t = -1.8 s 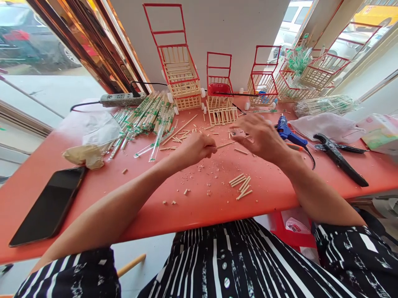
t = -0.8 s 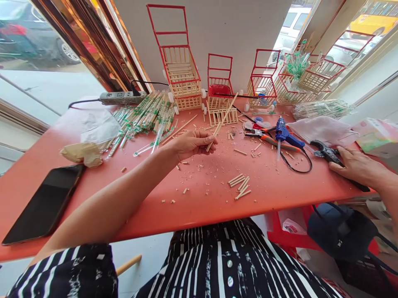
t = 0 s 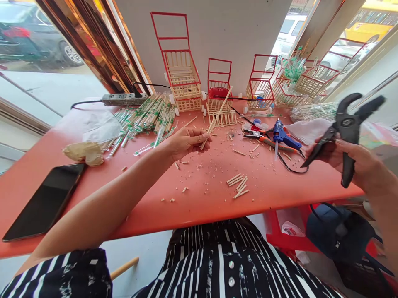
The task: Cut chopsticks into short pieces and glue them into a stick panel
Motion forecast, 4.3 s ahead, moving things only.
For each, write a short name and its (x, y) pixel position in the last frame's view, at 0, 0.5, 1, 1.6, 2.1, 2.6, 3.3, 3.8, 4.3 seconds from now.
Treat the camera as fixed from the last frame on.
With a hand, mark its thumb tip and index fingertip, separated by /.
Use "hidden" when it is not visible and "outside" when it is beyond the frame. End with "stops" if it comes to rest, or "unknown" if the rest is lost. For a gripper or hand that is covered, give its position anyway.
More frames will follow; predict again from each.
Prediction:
black cutting shears: (347, 132) (229, 137) (229, 137) (229, 140) (229, 141) stops
wooden chopstick: (217, 117) (215, 117) (219, 123) (221, 126) (220, 127) (220, 128) stops
left hand: (213, 137)/(209, 142) (211, 138)/(208, 145) (214, 144)/(210, 149) (213, 145)/(213, 150) (213, 146)/(212, 151) stops
right hand: (330, 138)/(307, 146) (225, 141)/(229, 151) (226, 143)/(230, 153) (225, 146)/(229, 154) (225, 147)/(231, 155) (224, 147)/(231, 155) (224, 149)/(233, 156) stops

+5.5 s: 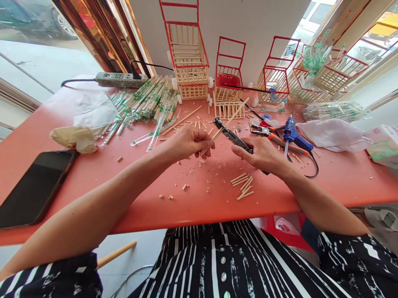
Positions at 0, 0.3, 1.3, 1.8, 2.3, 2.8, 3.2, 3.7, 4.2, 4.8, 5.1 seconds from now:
black cutting shears: (235, 139) (236, 140) (235, 138) (241, 134) (243, 135) (240, 138) (237, 143) (236, 144) (237, 143) (240, 137) (246, 129)
wooden chopstick: (225, 126) (225, 128) (225, 126) (234, 119) (231, 122) (228, 128) (222, 136) (221, 136) (222, 135) (231, 122) (235, 120)
short wooden stick piece: hidden hidden hidden (211, 129) (219, 124) (219, 124) (219, 124) (219, 124) (219, 124) hidden hidden
left hand: (215, 145)/(213, 150) (214, 145)/(213, 152) (215, 141)/(216, 146) (208, 136)/(206, 145) (205, 140)/(202, 144) (204, 140)/(201, 146) (207, 145)/(203, 152) (207, 141)/(203, 150) (203, 127)/(207, 135) (217, 120)/(219, 135) (215, 120)/(219, 129)
right hand: (228, 147)/(242, 155) (228, 147)/(244, 157) (230, 145)/(244, 155) (234, 139)/(248, 151) (237, 137)/(246, 155) (235, 142)/(247, 157) (232, 149)/(246, 160) (231, 150)/(244, 161) (231, 151)/(247, 160) (235, 145)/(249, 155) (241, 137)/(249, 152)

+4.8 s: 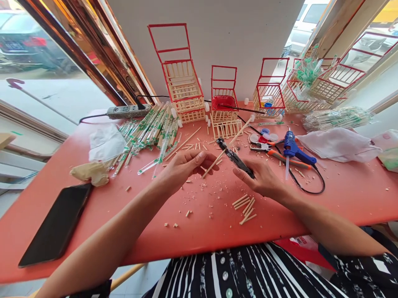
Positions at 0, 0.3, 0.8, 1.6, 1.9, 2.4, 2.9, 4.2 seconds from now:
black cutting shears: (236, 161) (241, 153) (243, 151) (238, 156) (237, 157) (236, 160) (238, 160) (231, 159)
wooden chopstick: (227, 147) (230, 145) (234, 139) (231, 141) (230, 143) (228, 146) (235, 143) (223, 148)
left hand: (211, 152)/(216, 162) (209, 152)/(215, 157) (220, 145)/(225, 160) (221, 155)/(224, 162) (221, 159)/(223, 165) (222, 161)/(224, 167) (224, 161)/(223, 168) (216, 161)/(218, 167)
right hand: (232, 170)/(247, 177) (237, 163)/(247, 175) (237, 159)/(247, 171) (232, 164)/(248, 172) (231, 166)/(248, 174) (231, 170)/(247, 177) (232, 170)/(249, 175) (227, 167)/(244, 175)

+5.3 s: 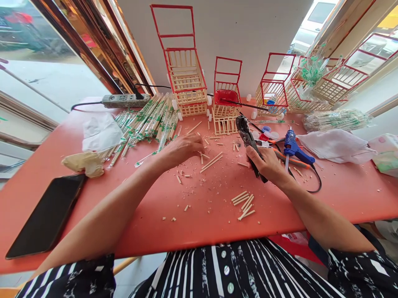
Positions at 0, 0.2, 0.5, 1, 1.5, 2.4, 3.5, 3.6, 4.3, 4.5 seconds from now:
wooden chopstick: (201, 156) (202, 158) (203, 153) (204, 143) (206, 143) (227, 172) (227, 155) (229, 153) stops
left hand: (203, 151)/(203, 157) (201, 152)/(200, 158) (201, 146)/(201, 150) (212, 143)/(205, 141) (215, 145)/(208, 143) (236, 172)/(233, 168) (232, 147)/(228, 149) (234, 146)/(230, 148) (218, 131)/(221, 128) (219, 137)/(227, 134)
right hand: (246, 145)/(250, 163) (245, 145)/(250, 163) (246, 145)/(250, 163) (245, 145)/(250, 164) (245, 146)/(250, 163) (243, 159)/(228, 150) (233, 164)/(234, 167) (233, 162)/(235, 165) (237, 162)/(242, 164) (237, 163)/(243, 166)

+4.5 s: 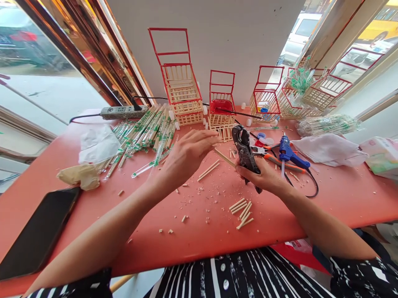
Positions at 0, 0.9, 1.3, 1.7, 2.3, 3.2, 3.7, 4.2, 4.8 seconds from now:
black cutting shears: (246, 153) (273, 137) (260, 144) (261, 143) (256, 145) (247, 151) (253, 147) (232, 167) (258, 143)
wooden chopstick: (226, 157) (232, 150) (242, 160) (243, 162) (240, 165) (221, 174) (238, 166) stops
short wooden stick piece: (209, 168) (229, 151) (240, 161) (240, 163) (238, 163) (220, 172) (236, 166) stops
left hand: (214, 145)/(222, 143) (231, 161)/(224, 169) (244, 172)/(239, 182) (243, 184)/(240, 185) (250, 173)/(243, 178) (227, 189)/(221, 190) (239, 179)/(237, 182) (226, 178)/(227, 183) (229, 175)/(233, 175)
right hand: (233, 170)/(239, 172) (253, 145)/(248, 148) (237, 157)/(245, 168) (242, 154)/(244, 163) (235, 160)/(241, 170) (231, 165)/(233, 166) (233, 165)/(243, 170) (235, 174)/(239, 178) (236, 158)/(243, 164)

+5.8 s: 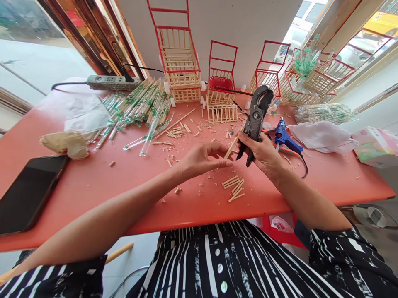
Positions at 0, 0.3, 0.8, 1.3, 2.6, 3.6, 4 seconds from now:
black cutting shears: (255, 122) (246, 126) (247, 129) (238, 133) (236, 126) (229, 143) (226, 143)
wooden chopstick: (232, 147) (225, 150) (217, 135) (205, 127) (188, 131) (202, 144) (200, 149)
short wooden stick piece: (231, 147) (224, 150) (215, 134) (204, 126) (189, 131) (201, 143) (199, 148)
left hand: (238, 164)/(233, 158) (238, 151)/(233, 156) (224, 139)/(220, 146) (213, 127)/(211, 134) (195, 127)/(192, 136) (208, 143)/(207, 154) (208, 146)/(209, 154)
right hand: (236, 133)/(238, 137) (226, 139)/(231, 146) (236, 134)/(232, 144) (229, 140)/(234, 147) (224, 140)/(233, 154) (228, 147)/(227, 160) (225, 150)/(231, 162)

